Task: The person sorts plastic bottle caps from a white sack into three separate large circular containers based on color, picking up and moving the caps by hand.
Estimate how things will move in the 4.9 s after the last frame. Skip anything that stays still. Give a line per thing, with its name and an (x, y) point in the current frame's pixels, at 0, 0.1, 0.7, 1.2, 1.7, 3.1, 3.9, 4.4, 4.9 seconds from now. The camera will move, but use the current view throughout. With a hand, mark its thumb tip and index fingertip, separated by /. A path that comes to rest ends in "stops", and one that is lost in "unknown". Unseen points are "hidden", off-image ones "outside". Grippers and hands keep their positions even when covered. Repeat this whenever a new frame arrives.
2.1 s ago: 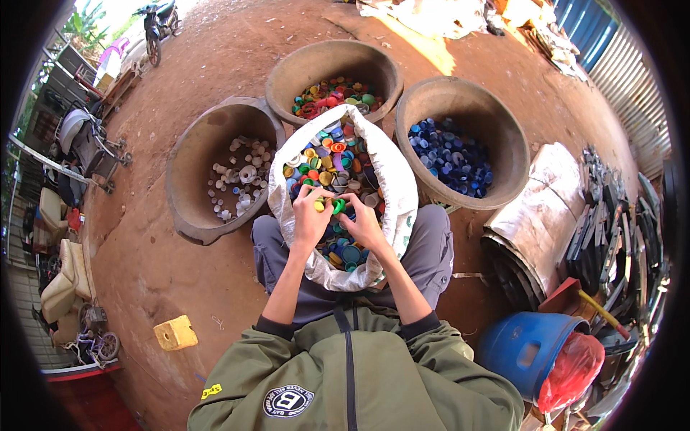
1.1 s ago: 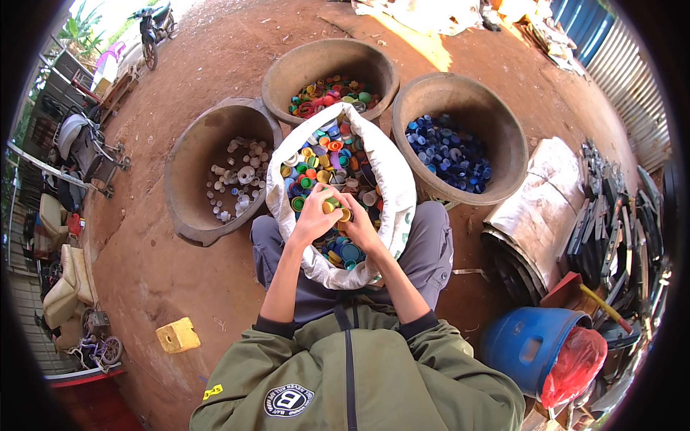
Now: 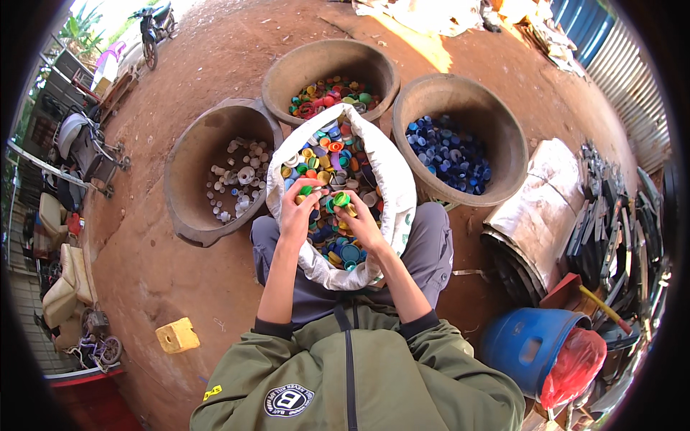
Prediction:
handful of mostly yellow bottle caps: (304, 195) (305, 201) (331, 222) (333, 221) (333, 225) (322, 221) (331, 219) (325, 213) (318, 220)
white bottle cap: hidden hidden hidden hidden hidden hidden hidden (344, 222) (332, 211)
left hand: (319, 196)/(321, 186) (321, 198)/(323, 192) (320, 206)/(333, 202) (322, 205)/(331, 199) (326, 209)/(333, 205) (323, 210)/(329, 199) (340, 213)/(336, 197) (338, 226)/(350, 198) (328, 218)/(332, 203)
right hand: (335, 209)/(334, 199) (337, 208)/(336, 197) (338, 199)/(339, 189) (337, 194)/(340, 184) (334, 74)/(346, 78) (338, 218)/(348, 203) (348, 217)/(350, 204) (354, 197)/(341, 199) (350, 203)/(342, 202)

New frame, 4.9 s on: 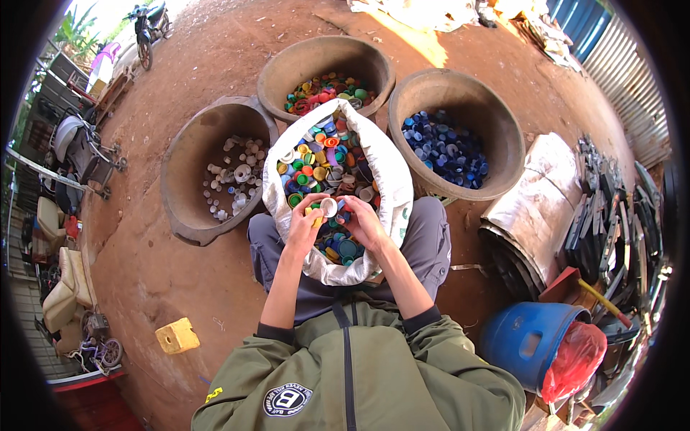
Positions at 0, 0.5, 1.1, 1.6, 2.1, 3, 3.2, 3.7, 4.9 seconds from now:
handful of mostly yellow bottle caps: (315, 217) (329, 220) (313, 223) (320, 219) (308, 212) (351, 205) (351, 192) (344, 134) (349, 195)
blue bottle cap: (342, 211) (380, 181) (424, 145) hidden hidden hidden hidden hidden hidden
white bottle cap: (329, 207) (343, 226) (320, 207) (334, 207) (342, 208) (344, 202) (342, 189) (335, 132) (248, 170)
left hand: (324, 214)/(329, 199) (339, 224)/(348, 204) (315, 211)/(324, 204) (326, 207)/(333, 200) (306, 201)/(325, 190) (301, 191)/(312, 185) (305, 196)/(313, 195) (318, 171)/(315, 164) (243, 170)/(241, 171)
right hand: (347, 199)/(338, 198) (349, 195)/(341, 200) (442, 148)/(420, 135) (333, 204)/(328, 188) (364, 189)/(342, 189) (364, 186)/(343, 183) (362, 172)/(342, 170) (349, 115)/(332, 112) (354, 180)/(343, 178)

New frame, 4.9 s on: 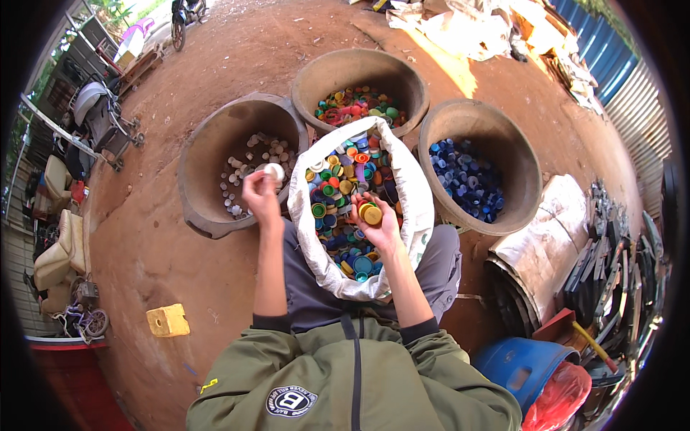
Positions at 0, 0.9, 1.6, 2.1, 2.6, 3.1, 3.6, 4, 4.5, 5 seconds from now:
left hand: (269, 173)/(266, 172) (340, 230)/(343, 220) (344, 249)/(351, 223) (346, 248)/(343, 225) (345, 251)/(341, 226) (346, 243)/(336, 230) (345, 216)/(352, 218) (336, 207)/(352, 198) (339, 212)/(352, 205) (343, 211)/(351, 204)
right hand: (376, 198)/(366, 195) (375, 173)/(366, 170) (371, 235)/(372, 228) (388, 205)/(389, 190) (352, 244)/(370, 236) (348, 236)/(356, 231) (363, 217)/(363, 218) (375, 204)/(366, 205) (387, 203)/(370, 203) (374, 207)/(364, 202)

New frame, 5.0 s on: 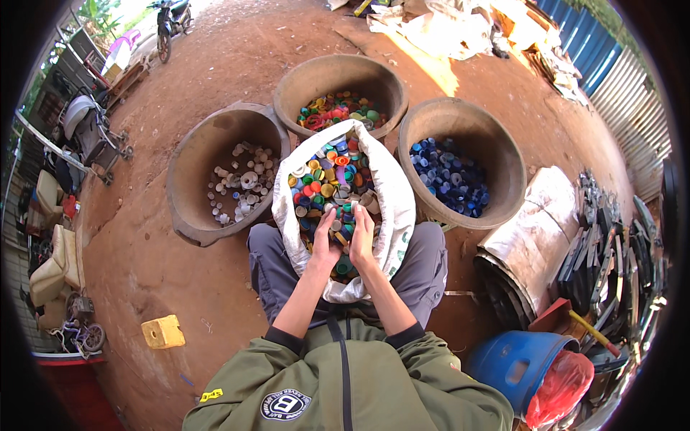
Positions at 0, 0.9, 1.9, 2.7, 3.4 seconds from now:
handful of mixed-color bottle caps: (343, 226) (342, 225) (328, 225) stops
small bunch of teal-green bottle caps: hidden (355, 211) (338, 227) (357, 163) (356, 206)
right hand: (358, 207)/(349, 203) (369, 205)/(359, 197) (345, 223)/(347, 215) (361, 165)/(361, 164) (363, 199)/(351, 190)

